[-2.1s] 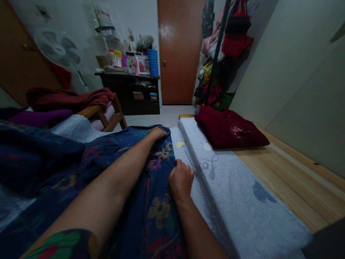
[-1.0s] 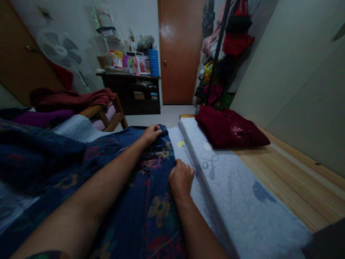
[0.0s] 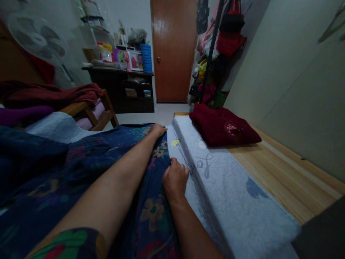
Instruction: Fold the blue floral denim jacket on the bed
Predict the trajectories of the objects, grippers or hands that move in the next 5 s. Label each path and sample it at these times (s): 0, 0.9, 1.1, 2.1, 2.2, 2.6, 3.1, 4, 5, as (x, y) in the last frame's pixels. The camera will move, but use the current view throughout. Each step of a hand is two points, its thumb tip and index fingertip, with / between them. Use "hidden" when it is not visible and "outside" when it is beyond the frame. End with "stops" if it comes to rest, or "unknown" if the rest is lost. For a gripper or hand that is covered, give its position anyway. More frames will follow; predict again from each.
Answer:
blue floral denim jacket: (89, 171) (87, 172) (88, 172) (87, 175) (87, 176) (88, 179) (94, 189) (85, 222) outside
left hand: (167, 131)/(165, 131) (164, 135)/(167, 135) (166, 142)/(168, 140) (167, 137)/(169, 135) (167, 136)/(168, 135) (165, 141)/(169, 137) (167, 164)/(170, 155) (172, 230)/(177, 208) outside
right hand: (171, 168)/(170, 162) (172, 168)/(171, 161) (172, 167)/(171, 161) (172, 167)/(172, 160) (172, 167)/(172, 160) (173, 167)/(173, 159) (172, 167)/(173, 163) (184, 247)/(184, 232) outside

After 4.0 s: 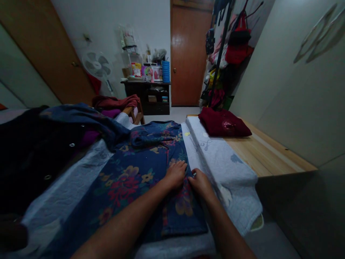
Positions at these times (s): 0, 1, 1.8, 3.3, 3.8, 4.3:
blue floral denim jacket: (147, 160) (146, 164) (146, 162) (140, 159) (140, 155) (141, 155)
left hand: (185, 171)/(187, 164) (189, 210)/(190, 189) (181, 202)/(182, 188) (148, 138)/(143, 139) (149, 137)/(147, 136) (147, 135)/(143, 132)
right hand: (190, 178)/(191, 174) (201, 218)/(199, 202) (192, 206)/(188, 197) (170, 142)/(170, 138) (169, 143)/(168, 138) (170, 136)/(169, 138)

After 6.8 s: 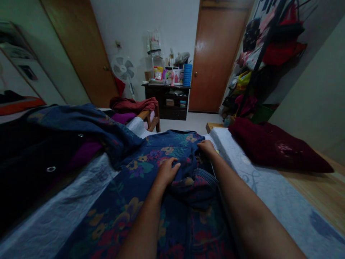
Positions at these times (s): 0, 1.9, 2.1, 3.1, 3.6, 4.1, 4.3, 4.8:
blue floral denim jacket: (152, 178) (151, 179) (151, 179) (151, 180) (149, 187) (149, 191) (149, 190) (147, 195)
left hand: (178, 164)/(179, 161) (175, 165)/(175, 167) (174, 163)/(175, 166) (171, 165)/(174, 162) (171, 164)/(173, 162) (171, 163)/(171, 159) (170, 164)/(171, 159) (171, 166)/(173, 161)

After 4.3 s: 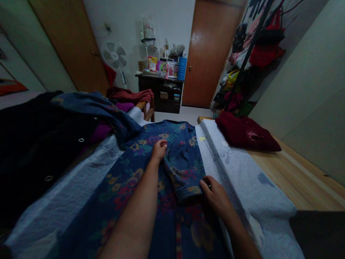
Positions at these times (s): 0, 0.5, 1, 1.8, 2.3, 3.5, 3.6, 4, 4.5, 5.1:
left hand: (166, 146)/(167, 142) (167, 147)/(169, 144) (174, 149)/(177, 145) (176, 144)/(175, 146) (173, 147)/(173, 151) (177, 147)/(176, 142) (177, 148)/(176, 142) (171, 145)/(174, 143) (177, 147)/(181, 144) (174, 150)/(171, 144)
right hand: (202, 180)/(201, 180) (203, 191)/(203, 178) (210, 201)/(206, 190) (194, 138)/(193, 139) (189, 128)/(188, 129) (191, 133)/(191, 131) (189, 134)/(190, 133) (191, 149)/(192, 147) (203, 187)/(202, 172) (212, 203)/(208, 191)

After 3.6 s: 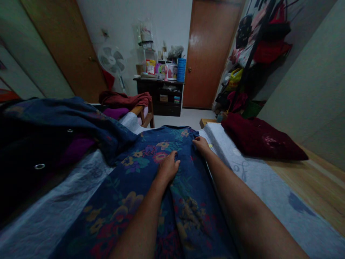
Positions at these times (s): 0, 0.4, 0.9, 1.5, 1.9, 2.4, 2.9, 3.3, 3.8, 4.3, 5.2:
blue floral denim jacket: (148, 173) (148, 174) (148, 179) (151, 184) (147, 200) (142, 205) (140, 206) (138, 207) (142, 204) stops
left hand: (179, 161)/(177, 153) (172, 157)/(175, 154) (179, 160)/(183, 155) (175, 165)/(172, 156) (194, 234)/(190, 205) outside/(191, 245) outside outside outside outside outside
right hand: (193, 142)/(193, 140) (196, 161)/(197, 158) (219, 227)/(213, 196) outside/(227, 232) outside/(231, 246) outside/(221, 255) outside outside outside outside outside

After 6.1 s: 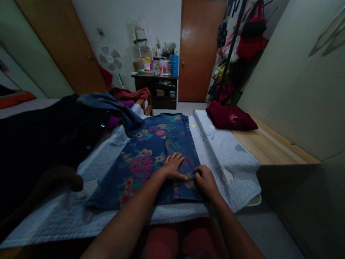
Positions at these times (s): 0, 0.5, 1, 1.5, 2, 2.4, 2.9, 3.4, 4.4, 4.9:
left hand: (186, 181)/(186, 159) (187, 184)/(184, 157) (180, 160)/(182, 152) (182, 162)/(181, 153) (182, 161)/(181, 153) unknown
right hand: (198, 173)/(193, 172) (184, 162)/(183, 155) (185, 164)/(184, 155) (186, 163)/(186, 154) (186, 163)/(186, 154) (186, 163)/(186, 154) (186, 164)/(186, 155) (186, 163)/(186, 154) (188, 157)/(187, 150) (187, 156)/(187, 149)

